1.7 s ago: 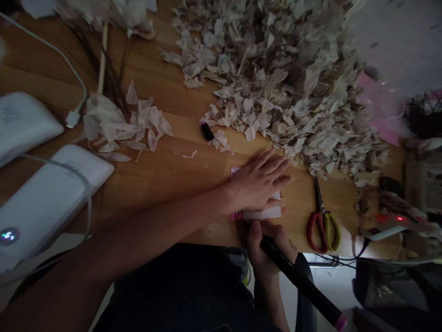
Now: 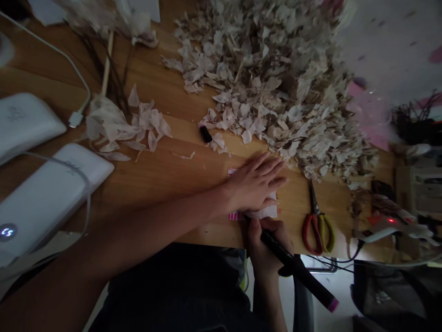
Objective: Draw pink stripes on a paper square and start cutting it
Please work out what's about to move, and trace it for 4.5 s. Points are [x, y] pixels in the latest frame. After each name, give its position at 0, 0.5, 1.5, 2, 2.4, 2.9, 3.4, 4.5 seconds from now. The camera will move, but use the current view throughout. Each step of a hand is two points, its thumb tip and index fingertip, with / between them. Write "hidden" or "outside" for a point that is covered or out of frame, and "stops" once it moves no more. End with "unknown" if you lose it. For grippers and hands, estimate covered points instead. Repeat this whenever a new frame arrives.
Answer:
black marker with pink end: [290, 263] [291, 265] [295, 267] [292, 265] [293, 269] [294, 273] [309, 284] [305, 275]
left hand: [276, 201]/[287, 178] [275, 201]/[287, 179] [275, 201]/[285, 178] [275, 200]/[286, 178] [275, 200]/[285, 178] [275, 201]/[286, 179] [281, 203]/[291, 180] [310, 212]/[321, 197]
right hand: [254, 214]/[256, 227] [255, 215]/[255, 226] [258, 217]/[257, 229] [254, 216]/[254, 227] [256, 217]/[255, 230] [255, 220]/[255, 234] [275, 234]/[268, 240] [268, 217]/[265, 233]

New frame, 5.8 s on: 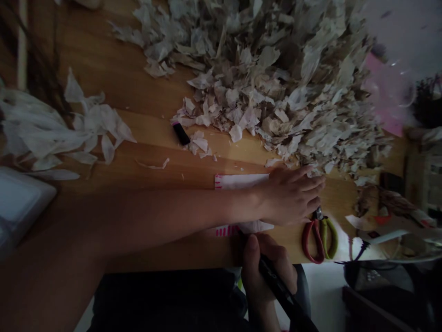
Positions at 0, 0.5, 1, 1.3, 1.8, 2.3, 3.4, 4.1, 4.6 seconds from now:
black marker with pink end: [286, 297] [285, 297] [287, 303] [283, 299] [283, 300] [284, 300] [300, 297] [296, 299] [290, 297]
right hand: [249, 233]/[248, 243] [252, 232]/[251, 243] [252, 241]/[252, 253] [251, 233]/[250, 244] [253, 238]/[250, 252] [255, 239]/[252, 251] [265, 241]/[259, 250] [260, 236]/[258, 243] [257, 231]/[257, 243]

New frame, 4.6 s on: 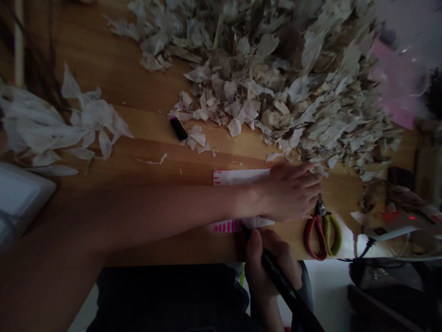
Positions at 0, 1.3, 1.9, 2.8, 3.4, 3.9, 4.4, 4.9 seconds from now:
black marker with pink end: [289, 292] [289, 299] [307, 295] [300, 295] [298, 295] [297, 297] [302, 303] [317, 294]
left hand: [312, 202]/[315, 193] [314, 207]/[311, 193] [313, 207]/[314, 193] [313, 208]/[313, 191] [313, 208]/[313, 193] [311, 206]/[311, 192] [313, 209]/[312, 194] [317, 211]/[313, 192]
right hand: [256, 226]/[256, 238] [260, 235]/[255, 250] [268, 236]/[262, 249] [264, 227]/[260, 237] [260, 232]/[258, 242] [263, 233]/[258, 246] [266, 239]/[263, 252] [272, 228]/[271, 246]

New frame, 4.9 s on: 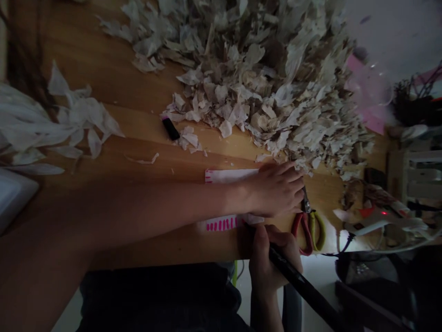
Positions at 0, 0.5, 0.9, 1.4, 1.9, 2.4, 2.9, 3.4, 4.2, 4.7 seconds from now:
black marker with pink end: [300, 284] [295, 287] [294, 287] [294, 289] [296, 294] [301, 284] [296, 285] [295, 289] [304, 293] [304, 282]
left hand: [302, 208]/[299, 191] [298, 205]/[298, 191] [297, 204]/[298, 191] [298, 206]/[298, 190] [299, 205]/[297, 190] [298, 201]/[299, 189] stops
right hand: [260, 224]/[260, 242] [256, 222]/[255, 236] [257, 223]/[254, 237] [258, 229]/[255, 244] [259, 233]/[256, 249] [262, 222]/[261, 238] [259, 222]/[257, 235] [260, 226]/[257, 239] [264, 232]/[265, 248] [263, 221]/[262, 235]

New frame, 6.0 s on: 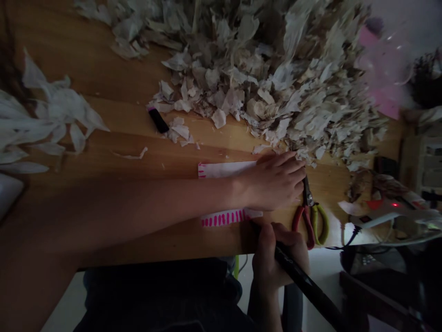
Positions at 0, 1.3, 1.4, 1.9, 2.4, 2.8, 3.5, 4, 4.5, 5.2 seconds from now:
black marker with pink end: [306, 285] [306, 293] [309, 292] [312, 277] [308, 275] [310, 277] [310, 279] [312, 287] [318, 282] [311, 275]
left hand: [300, 190]/[299, 181] [299, 191]/[300, 181] [300, 190]/[300, 181] [301, 188]/[302, 183] [298, 184]/[300, 179] [297, 185]/[299, 178] [296, 184]/[298, 178] [297, 185]/[298, 179] [296, 183]/[298, 178] [296, 181]/[297, 175]
right hand: [265, 222]/[263, 240] [266, 227]/[267, 245] [267, 226]/[268, 244] [266, 215]/[269, 230] [264, 211]/[264, 224] [267, 215]/[267, 231] [267, 214]/[266, 228] [269, 220]/[266, 237] [275, 220]/[275, 239] [269, 214]/[270, 232]

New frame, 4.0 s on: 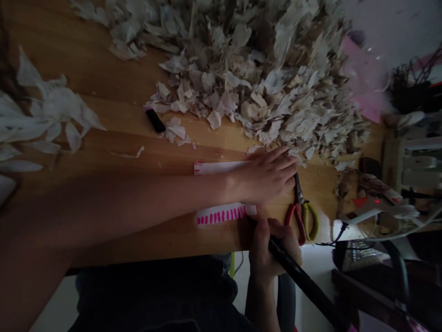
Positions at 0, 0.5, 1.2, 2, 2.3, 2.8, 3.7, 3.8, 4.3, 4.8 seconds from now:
black marker with pink end: [302, 278] [307, 273] [301, 267] [303, 274] [308, 277] [305, 262] [306, 269] [306, 269] [311, 274] [304, 263]
right hand: [262, 217]/[259, 233] [268, 216]/[268, 235] [263, 211]/[264, 228] [264, 218]/[265, 236] [269, 220]/[268, 238] [268, 209]/[268, 224] [268, 214]/[268, 231] [269, 216]/[268, 232] [271, 218]/[270, 236] [270, 210]/[269, 226]

